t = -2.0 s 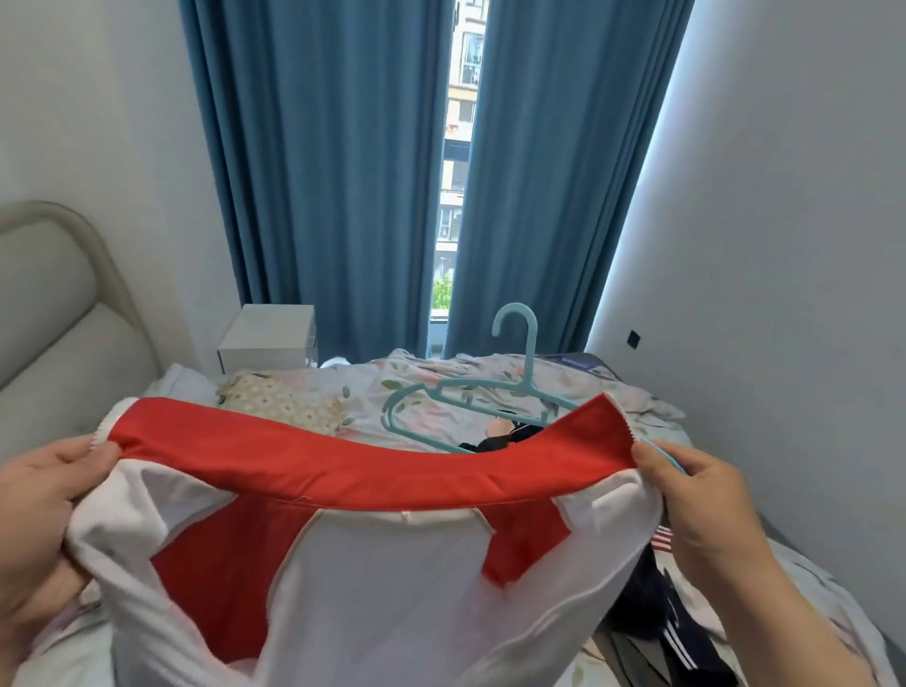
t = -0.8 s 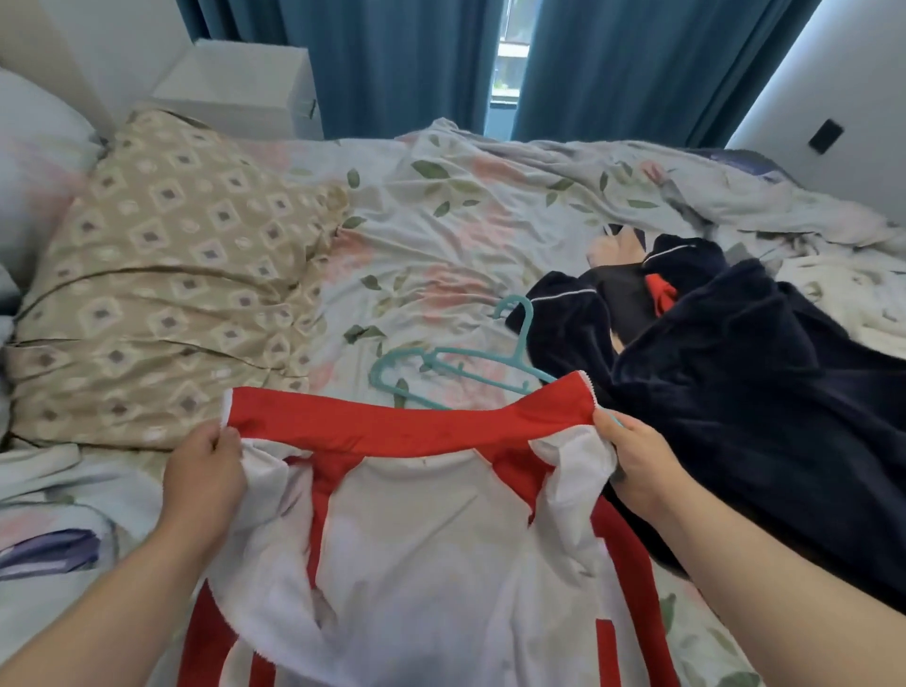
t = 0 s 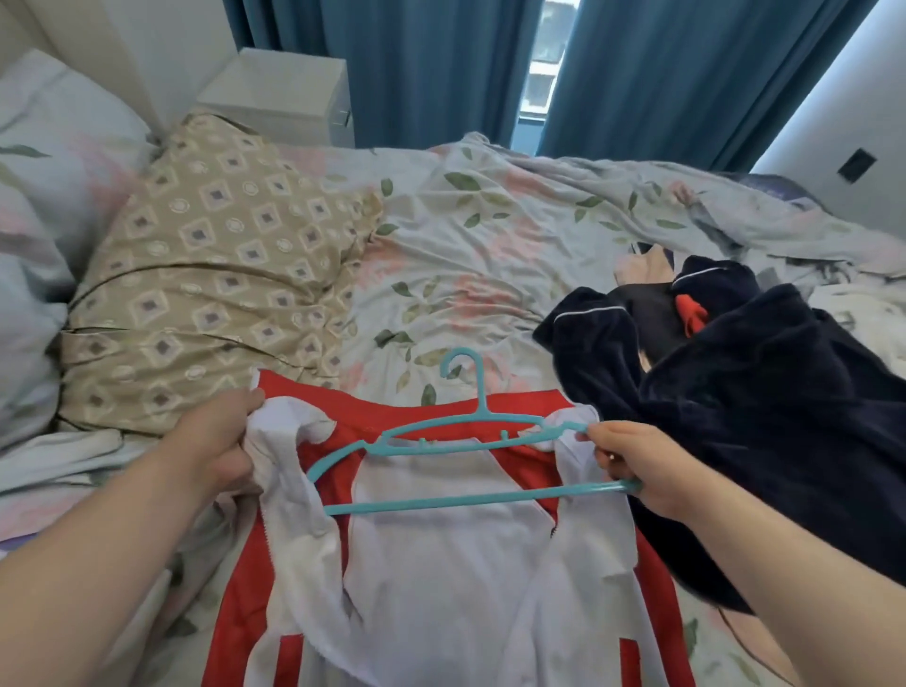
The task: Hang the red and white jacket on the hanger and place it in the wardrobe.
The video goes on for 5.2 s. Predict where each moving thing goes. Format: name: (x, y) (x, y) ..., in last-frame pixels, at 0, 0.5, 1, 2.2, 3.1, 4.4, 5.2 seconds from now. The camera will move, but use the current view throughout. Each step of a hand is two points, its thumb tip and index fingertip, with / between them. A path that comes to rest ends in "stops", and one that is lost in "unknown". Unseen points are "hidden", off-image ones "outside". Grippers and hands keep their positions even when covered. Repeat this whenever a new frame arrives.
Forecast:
red and white jacket: (446, 552) (461, 572) (442, 604) (424, 654) outside (430, 672) (438, 632)
light blue plastic hanger: (478, 446) (419, 463) stops
left hand: (270, 395)/(290, 407) (380, 428)/(377, 434) (388, 546)/(375, 495) outside outside (446, 641)/(422, 654) outside
right hand: (589, 432)/(576, 444) (555, 445)/(551, 461) (516, 489)/(498, 459) outside (461, 675)/outside (449, 554)/(439, 574) (446, 447)/(441, 444)

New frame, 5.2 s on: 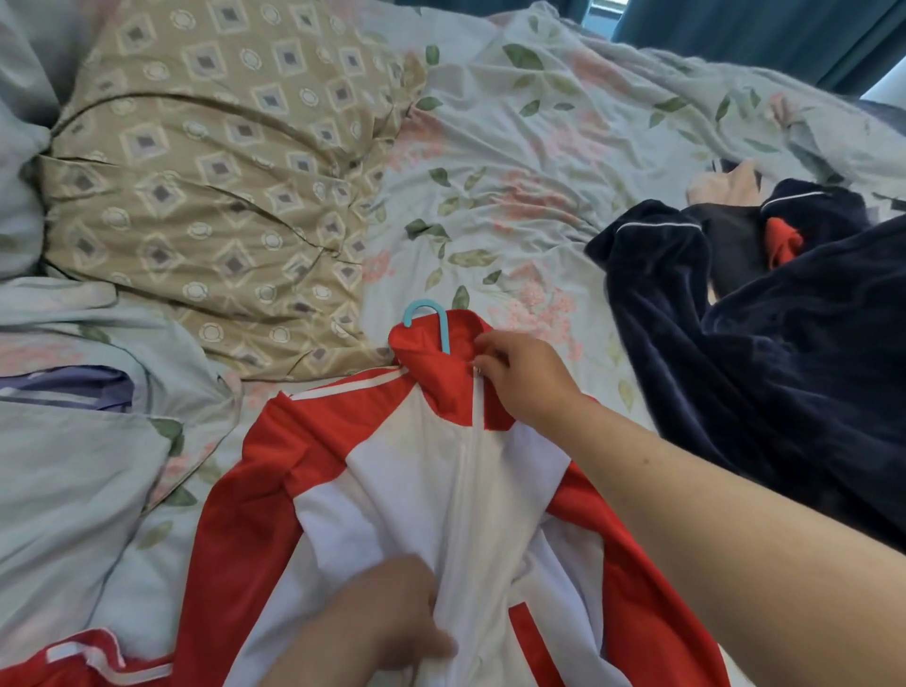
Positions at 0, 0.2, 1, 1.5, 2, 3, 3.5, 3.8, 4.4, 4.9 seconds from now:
red and white jacket: (453, 538) (453, 536) outside hidden hidden hidden hidden hidden hidden hidden
light blue plastic hanger: (443, 340) (443, 340) (462, 506) hidden hidden hidden hidden hidden hidden hidden
left hand: (457, 618)/(428, 609) (383, 414)/(363, 405) (287, 598)/(278, 605) unknown
right hand: (481, 352)/(473, 349) (546, 365)/(531, 350) (610, 610)/(632, 629) unknown

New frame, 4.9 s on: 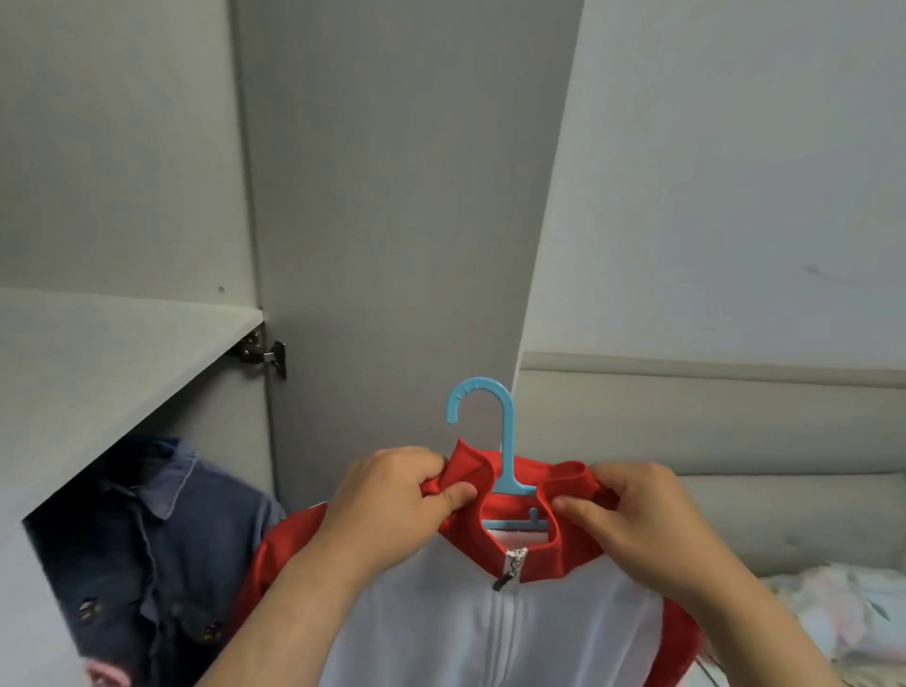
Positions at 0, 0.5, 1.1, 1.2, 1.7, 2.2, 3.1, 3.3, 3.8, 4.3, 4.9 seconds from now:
red and white jacket: (488, 616) (396, 625) (354, 651) (356, 656) (322, 680) (263, 632) (177, 530) (151, 517) (131, 512) (133, 519) (119, 539)
light blue plastic hanger: (510, 482) (411, 473) (320, 568) (316, 588) (341, 643) (284, 607) (210, 476) (184, 469) (152, 450) (141, 459) (132, 461)
left hand: (473, 489)/(447, 487) (373, 489)/(336, 506) (315, 565)/(282, 595) (309, 579)/(281, 604) (318, 637)/(304, 619) (249, 598)/(262, 607) (82, 461)/(35, 444) (19, 445)/outside (8, 450)/outside (10, 455)/outside (5, 461)/outside
right hand: (551, 498)/(582, 507) (441, 494)/(479, 503) (367, 565)/(377, 563) (359, 579)/(373, 574) (368, 639)/(392, 627) (373, 591)/(388, 602) (275, 480)/(286, 501) (251, 472)/(261, 493) (221, 454)/(237, 476) (213, 453)/(222, 467) (211, 474)/(216, 480)

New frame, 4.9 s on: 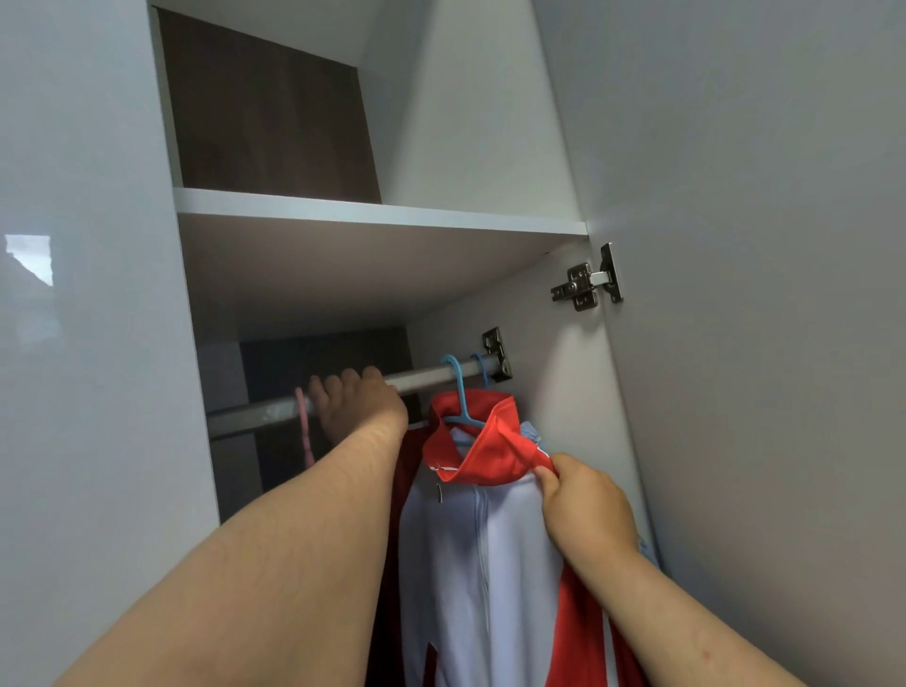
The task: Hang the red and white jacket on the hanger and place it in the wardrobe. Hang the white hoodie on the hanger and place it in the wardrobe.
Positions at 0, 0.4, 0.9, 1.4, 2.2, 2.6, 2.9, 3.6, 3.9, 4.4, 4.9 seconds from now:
red and white jacket: (488, 559) (494, 568) (519, 592) (504, 619) (504, 619) (504, 619) (504, 619) hidden hidden hidden hidden
left hand: (387, 395)/(372, 386) (384, 404)/(368, 378) (490, 499)/(474, 479) outside/(509, 656) outside/(579, 670) (650, 491)/(614, 448) (753, 299)/(676, 277) unknown
right hand: (542, 460)/(553, 477) (559, 472)/(562, 479) (611, 566)/(589, 518) outside/(677, 683) (667, 669)/(667, 567) (693, 478)/(700, 393) (893, 184)/(891, 106) unknown

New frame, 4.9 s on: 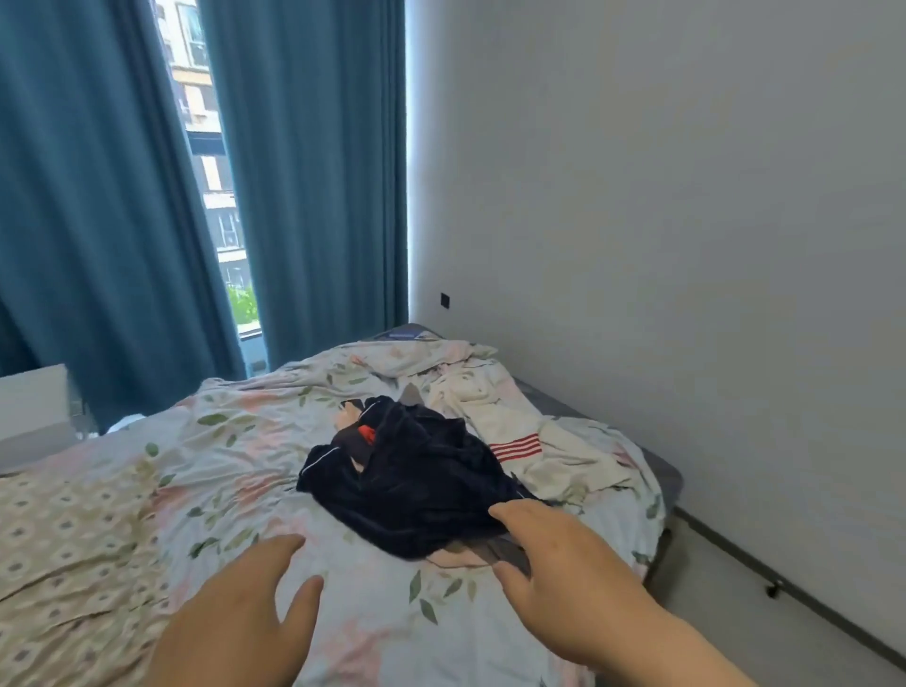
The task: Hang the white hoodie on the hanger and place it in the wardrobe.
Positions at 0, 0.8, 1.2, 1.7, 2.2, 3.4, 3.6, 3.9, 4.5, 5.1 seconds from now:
white hoodie with red stripes: (512, 432) (512, 432) (512, 432) (512, 432) (512, 432) (512, 432) (512, 432) (512, 432) (525, 436) (568, 451)
left hand: (326, 549)/(313, 500) (684, 451)/(671, 427) (727, 432)/(715, 412) (675, 372)/(668, 362) (651, 348)/(642, 340) (600, 419)/(589, 425) (561, 446)/(548, 453) (527, 456)/(518, 464) (523, 446)/(516, 458) (599, 494)/(595, 497)
right hand: (488, 549)/(480, 490) (812, 517)/(811, 490) (850, 483)/(852, 456) (777, 392)/(774, 377) (746, 344)/(738, 330) (615, 389)/(606, 394) (586, 423)/(573, 420) (544, 430)/(546, 421) (543, 427)/(543, 430) (607, 458)/(615, 463)

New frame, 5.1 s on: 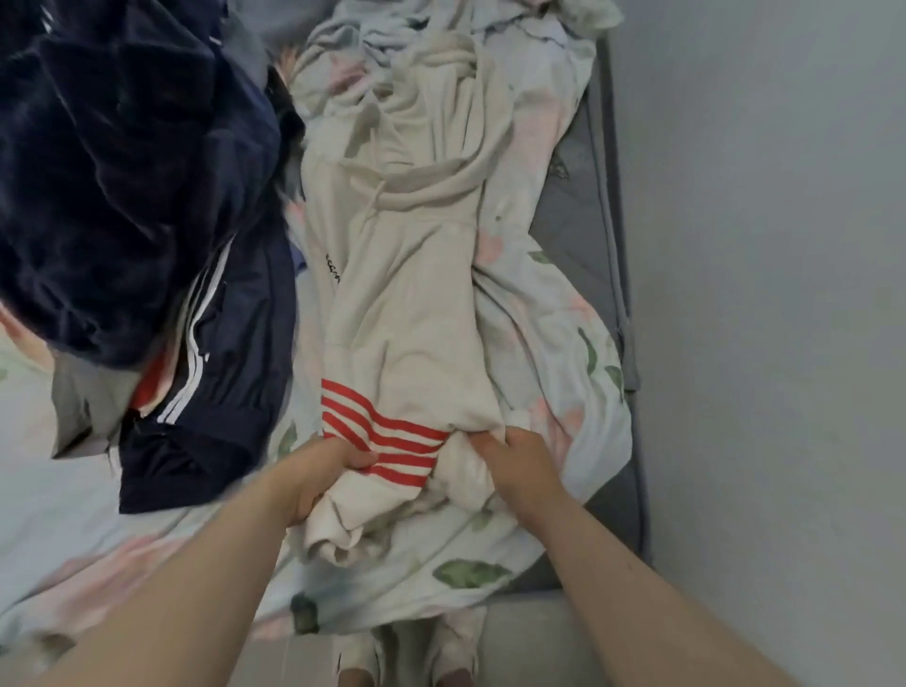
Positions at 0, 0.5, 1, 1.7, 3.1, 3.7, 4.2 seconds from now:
white hoodie with red stripes: (403, 340) (422, 427) (416, 436) (419, 448) hidden hidden hidden
left hand: (373, 464)/(374, 459) (393, 491)/(375, 506) (396, 385)/(384, 365) (400, 336)/(383, 323) unknown
right hand: (472, 429)/(473, 455) (535, 547)/(522, 512) (421, 367)/(423, 341) (469, 390)/(460, 369) unknown

